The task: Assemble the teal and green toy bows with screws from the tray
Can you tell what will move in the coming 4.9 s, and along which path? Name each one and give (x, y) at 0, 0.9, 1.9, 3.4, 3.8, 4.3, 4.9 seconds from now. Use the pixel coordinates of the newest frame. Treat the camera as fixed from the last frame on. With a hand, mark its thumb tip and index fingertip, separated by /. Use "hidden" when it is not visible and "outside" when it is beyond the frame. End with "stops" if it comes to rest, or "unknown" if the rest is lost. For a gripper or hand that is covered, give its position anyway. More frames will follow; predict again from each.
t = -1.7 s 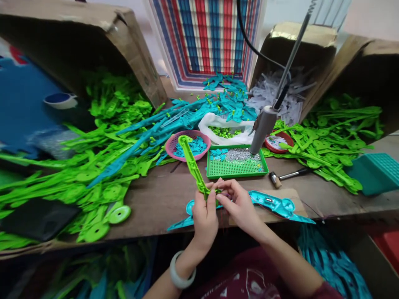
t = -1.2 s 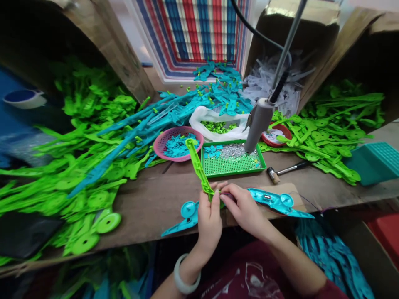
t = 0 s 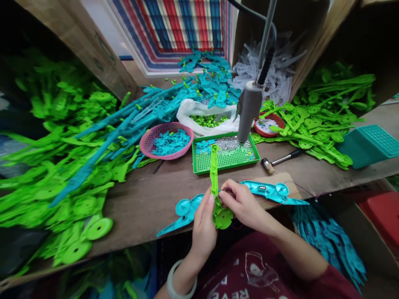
green bow limb half: (215, 187) (216, 191) (228, 197) (228, 194) (226, 200) (224, 202) (225, 205)
left hand: (211, 195)/(217, 186) (220, 197)/(222, 198) (233, 203)/(239, 196) (229, 202)/(235, 197) (228, 207)/(236, 202) (228, 207)/(233, 213) (226, 212)/(235, 206)
right hand: (219, 193)/(222, 199) (227, 176)/(228, 181) (233, 186)/(235, 188) (233, 191)/(229, 192) (229, 197)/(227, 201) (229, 199)/(225, 199) (233, 204)/(224, 205)

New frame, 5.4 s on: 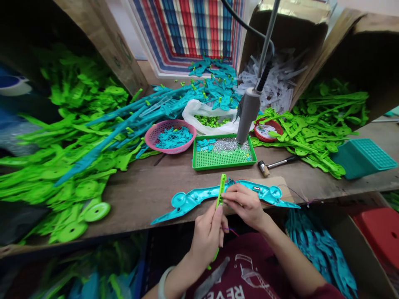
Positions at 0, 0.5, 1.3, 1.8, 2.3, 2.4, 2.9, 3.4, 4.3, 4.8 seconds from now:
green bow limb half: (219, 199) (220, 200) (224, 198) (126, 190) (169, 194) (170, 197) (171, 198) (173, 195) stops
teal bow body: (229, 190) (229, 190) (229, 190) (215, 198) (227, 190) (229, 190) (229, 186) (231, 189) (229, 193) (238, 190)
left hand: (221, 207)/(230, 204) (224, 206)/(228, 220) (224, 207)/(231, 216) (143, 192)/(145, 194) (178, 197)/(181, 203) (181, 197)/(184, 203) (182, 198)/(184, 203) (182, 198)/(179, 206) (183, 210)/(187, 201) (185, 200)/(186, 203)
right hand: (226, 200)/(218, 199) (224, 200)/(219, 200) (225, 194)/(225, 197) (204, 192)/(202, 183) (206, 206)/(202, 180) (203, 204)/(198, 183) (203, 201)/(200, 198) (203, 197)/(197, 197) (193, 204)/(194, 207) (202, 201)/(204, 206)

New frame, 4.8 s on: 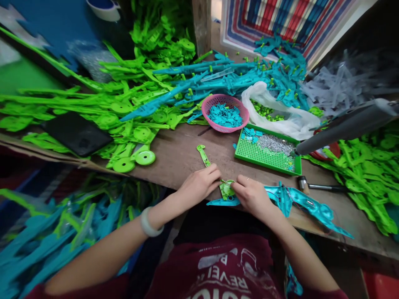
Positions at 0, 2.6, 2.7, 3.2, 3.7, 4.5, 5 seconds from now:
green bow limb half: (211, 169) (220, 169) stops
teal bow body: (282, 198) (252, 200) (271, 196) (282, 194) (284, 194) (282, 198) (280, 197)
left hand: (221, 180)/(220, 184) (246, 203)/(238, 198) (248, 202)/(240, 196) (245, 194)/(243, 191) (245, 195)/(242, 193) (249, 195)/(250, 187) (246, 195)/(249, 190)

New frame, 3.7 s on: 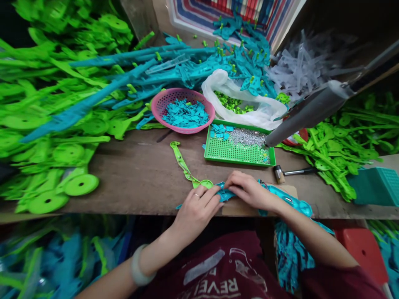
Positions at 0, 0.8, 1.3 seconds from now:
left hand: (221, 201)/(219, 200) (226, 200)/(226, 191) (224, 199)/(226, 193)
right hand: (228, 187)/(225, 192) (243, 190)/(235, 191) (244, 189)/(239, 191)

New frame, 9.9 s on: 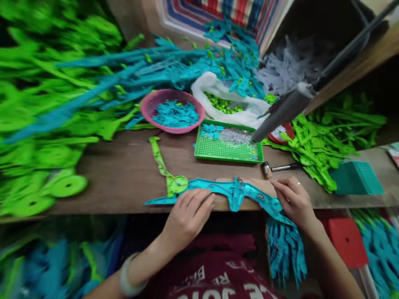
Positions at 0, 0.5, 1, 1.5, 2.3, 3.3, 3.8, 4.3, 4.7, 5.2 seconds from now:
green bow limb half: (164, 170) (164, 170) (164, 170) (164, 170) (171, 180) (178, 185) (171, 179) (171, 179) (171, 179) hidden
teal bow body: (236, 192) (238, 189) (244, 187) stops
clear plastic blade insert: hidden hidden hidden (274, 227) (163, 181) (167, 186) (162, 180) stops
green bow limb cover half: hidden hidden hidden hidden hidden hidden hidden (28, 132) (185, 167) (176, 180)
left hand: (210, 201)/(216, 192) (234, 206)/(236, 196) (249, 205)/(241, 193) (249, 240)/(247, 218) (174, 186)/(171, 189) (163, 156)/(144, 165) outside (61, 176)/(63, 182) (182, 216)/(183, 210) (187, 215)/(182, 195)
right hand: (274, 187)/(264, 180) (305, 111)/(298, 114) (266, 75)/(255, 83) (283, 234)/(264, 238) (184, 219)/(177, 178) (191, 215)/(176, 202) (163, 186)/(147, 182) (160, 236)/(155, 194) (191, 213)/(187, 185) (191, 208)/(179, 197)

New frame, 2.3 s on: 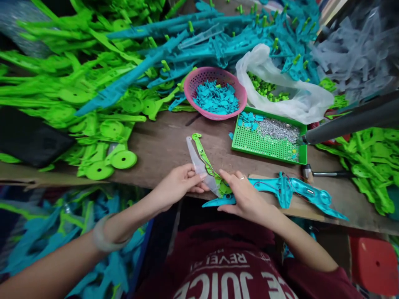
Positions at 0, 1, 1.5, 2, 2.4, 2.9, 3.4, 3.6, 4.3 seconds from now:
green bow limb cover half: hidden hidden hidden (101, 108) (232, 161) (213, 168) stops
left hand: (213, 176)/(207, 176) (203, 142)/(185, 149) outside (129, 156)/(128, 160) (224, 209)/(226, 204) (220, 203)/(218, 185) (219, 203)/(219, 186) (219, 203)/(220, 187) (212, 203)/(219, 194)
right hand: (217, 207)/(216, 168) (221, 203)/(210, 188) (197, 170)/(184, 164) (207, 227)/(210, 189) (234, 209)/(236, 183) (226, 199)/(216, 187) (228, 198)/(211, 188) (228, 200)/(210, 189) (226, 200)/(216, 189)

